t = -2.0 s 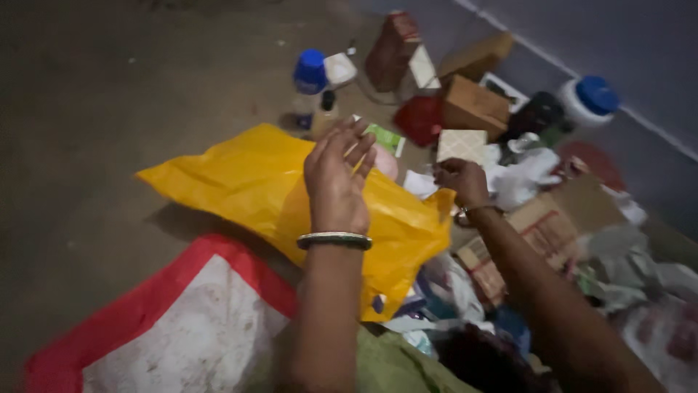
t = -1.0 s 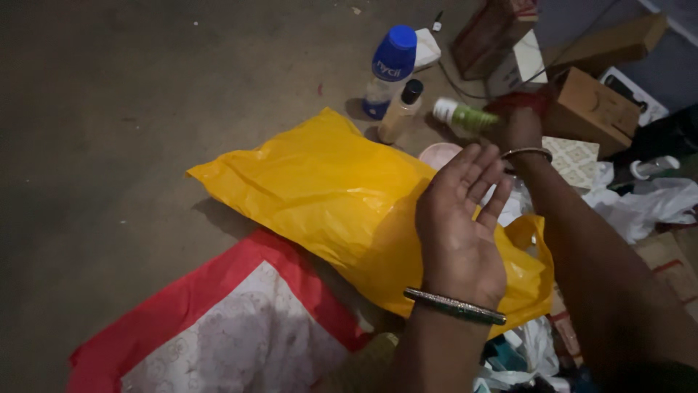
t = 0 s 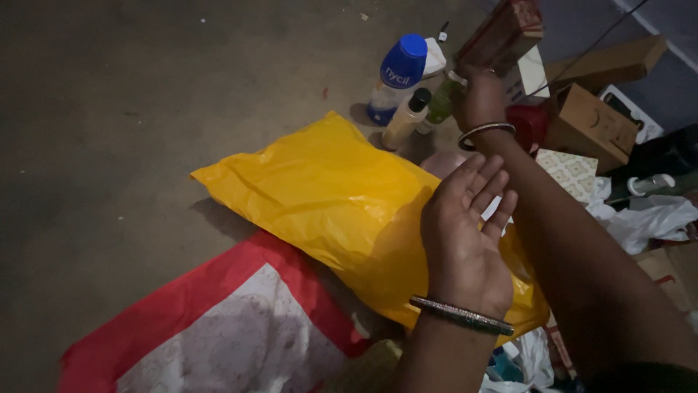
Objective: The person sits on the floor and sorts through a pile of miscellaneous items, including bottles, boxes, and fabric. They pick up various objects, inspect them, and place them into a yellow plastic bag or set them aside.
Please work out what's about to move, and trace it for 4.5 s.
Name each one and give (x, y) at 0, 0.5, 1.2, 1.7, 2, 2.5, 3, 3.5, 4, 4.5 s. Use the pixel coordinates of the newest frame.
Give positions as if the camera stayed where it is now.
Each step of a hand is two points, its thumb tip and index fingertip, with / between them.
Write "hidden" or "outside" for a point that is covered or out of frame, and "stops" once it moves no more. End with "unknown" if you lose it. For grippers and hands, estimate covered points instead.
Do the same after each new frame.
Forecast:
yellow plastic bag: (349, 207) (349, 207) (349, 207) (349, 207) (349, 207) (373, 197) (363, 195) (364, 202) (384, 204) (396, 217)
left hand: (465, 165)/(481, 157) (452, 164)/(461, 150) (656, 293)/(646, 286) outside/(611, 389) (624, 391)/(603, 368) (623, 380)/(641, 354) (574, 306)/(612, 292) (575, 313)/(611, 312) (597, 336)/(620, 325) (612, 324)/(637, 311)
right hand: (458, 88)/(458, 70) (474, 105)/(493, 79) outside outside outside outside (523, 314)/(554, 302) (489, 298)/(477, 285) outside outside/(681, 378)

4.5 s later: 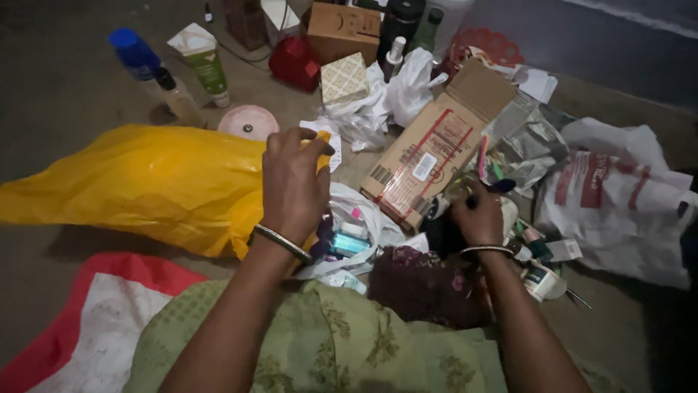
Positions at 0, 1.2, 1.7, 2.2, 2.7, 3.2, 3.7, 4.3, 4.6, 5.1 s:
yellow plastic bag: (164, 188) (150, 187) (148, 189) (148, 187) (148, 187) (148, 187) (148, 187) (91, 198) (84, 201) (104, 204)
small yellow-green bottle with black cap: (462, 188) (425, 195) (416, 193) (382, 201) (381, 197) (397, 196) (400, 205) (315, 194) hidden hidden
left hand: (323, 170)/(328, 151) (302, 170)/(297, 146) (317, 175)/(316, 154) (351, 174)/(352, 156) (366, 179)/(362, 156) (367, 184)/(375, 157) (370, 192)/(370, 164) (229, 170)/(243, 167) (212, 169)/(228, 151) (232, 161)/(256, 129)
right hand: (457, 198)/(466, 181) (422, 210)/(431, 213) (421, 211)/(422, 209) (390, 231)/(389, 205) (385, 229)/(400, 198) (397, 221)/(420, 190) (383, 226)/(404, 198) (317, 200)/(330, 188) (228, 166)/(231, 149) (310, 226)/(303, 222)

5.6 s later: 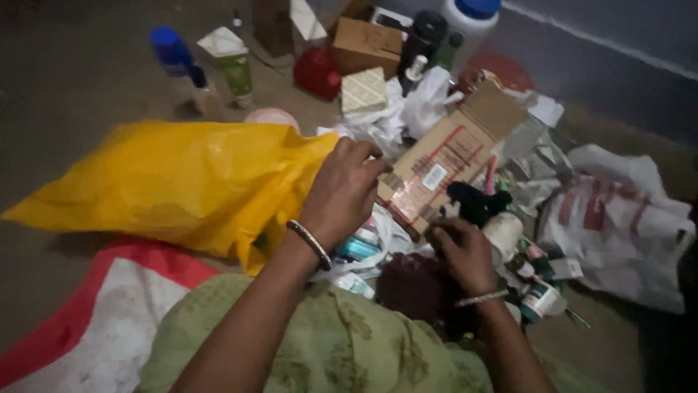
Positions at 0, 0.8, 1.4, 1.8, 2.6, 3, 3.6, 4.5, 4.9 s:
yellow plastic bag: (185, 186) (195, 191) (195, 191) (195, 191) (195, 191) (195, 191) (195, 191) (159, 202) (164, 207)
black cloth: (478, 204) (478, 204) (478, 204) (473, 206) (446, 237) (438, 224) (431, 219) (432, 225) (412, 233)
dark sock with orange and grey toe: hidden hidden hidden (412, 280) (433, 208) (400, 184) (407, 205) (394, 240) (337, 214)
left hand: (370, 186)/(383, 170) (388, 217)/(398, 206) (392, 245)/(407, 235) (391, 288)/(407, 262) (418, 239)/(423, 194) (400, 192)/(397, 188) (407, 219)/(406, 192) (312, 175)/(318, 164) (293, 181)/(291, 174)
right hand: (438, 233)/(438, 228) (430, 238)/(438, 228) (436, 227)/(447, 213) (425, 238)/(434, 220) (471, 220)/(456, 202) (426, 237)/(441, 192) (440, 223)/(438, 193) (406, 237)/(407, 222) (316, 216)/(317, 203)

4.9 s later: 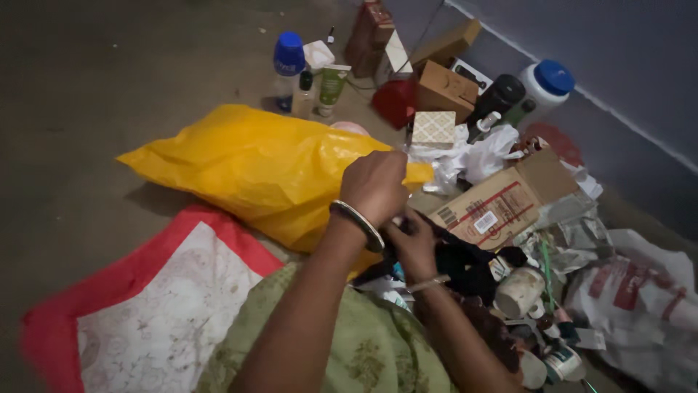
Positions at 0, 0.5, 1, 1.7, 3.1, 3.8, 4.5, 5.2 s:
yellow plastic bag: (267, 177) (258, 174) (262, 173) (307, 167) stops
newspaper sheet with blue advert: (573, 231) (573, 231) (573, 231) (573, 231) (576, 236) (565, 227) (587, 223) (688, 194)
left hand: (398, 184)/(397, 177) (389, 183)/(391, 169) (408, 161)/(403, 143) (421, 245)/(423, 242) (457, 245)/(453, 237) (452, 241)/(455, 230) (459, 230)/(454, 224) (467, 221)/(463, 215)
right hand: (384, 221)/(386, 210) (358, 172)/(342, 161) (400, 212)/(397, 198) (531, 263)/(526, 254) (601, 255)/(624, 250) (591, 250)/(601, 248) (639, 251)/(640, 242) outside

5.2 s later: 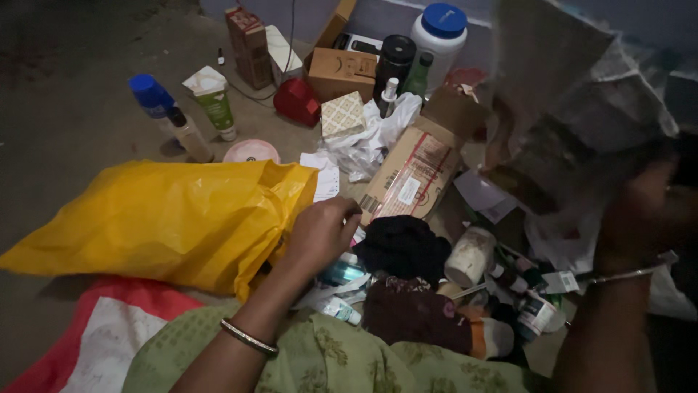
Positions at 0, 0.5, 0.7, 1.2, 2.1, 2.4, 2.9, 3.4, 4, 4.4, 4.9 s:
newspaper sheet with blue advert: (573, 109) (412, 150) (409, 163) (405, 182) (403, 216) (408, 226) (429, 170) (396, 124) (411, 135) (372, 105) (439, 154)
left hand: (358, 218)/(357, 212) (339, 183)/(354, 174) (344, 189)/(343, 172) (352, 207)/(355, 201) (376, 258)/(350, 158) (390, 234)/(375, 193) (346, 180)/(331, 171) (274, 149)/(274, 156) (306, 171)/(318, 166) (282, 160)/(311, 147) (329, 185)/(337, 171)
right hand: (640, 154)/(640, 143) (405, 262)/(384, 248) (398, 250)/(393, 229) (415, 237)/(441, 210) (416, 255)/(421, 227) (404, 264)/(400, 240) (454, 231)/(454, 213) (488, 201)/(493, 209) (456, 205)/(459, 184) (477, 194)/(448, 193) (477, 202)/(454, 185)

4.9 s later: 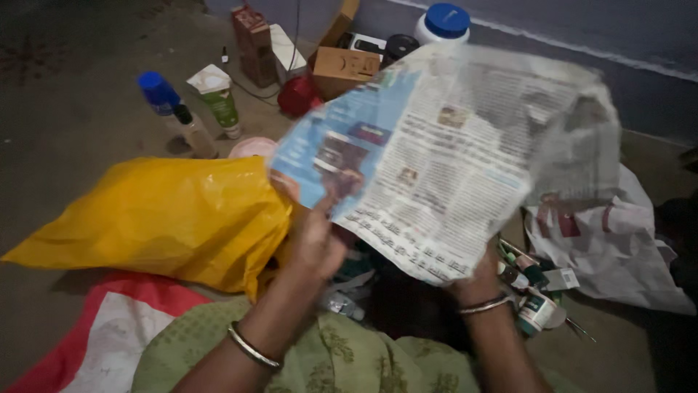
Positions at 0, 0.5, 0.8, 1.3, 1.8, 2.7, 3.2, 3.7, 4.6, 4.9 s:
newspaper sheet with blue advert: (442, 158) (428, 158) (440, 156) (394, 123) (408, 156) (378, 181) (432, 117) (458, 111) (409, 195) (445, 165)
left hand: (333, 187)/(341, 174) (303, 161)/(247, 142) (305, 165)/(295, 162) (264, 156)/(258, 151) (269, 147)/(243, 125) (281, 209)/(260, 139) (219, 165)/(223, 147) (357, 229)/(355, 214) (393, 241)/(389, 213) (315, 177)/(319, 160)
right hand: (479, 206)/(456, 189) (498, 199)/(515, 179) (511, 196)/(548, 168) (534, 210)/(556, 190) (530, 215)/(579, 200) (423, 211)/(430, 197) (588, 140)/(598, 133) (505, 145)/(509, 140) (435, 192)/(448, 158) (503, 163)/(538, 140)

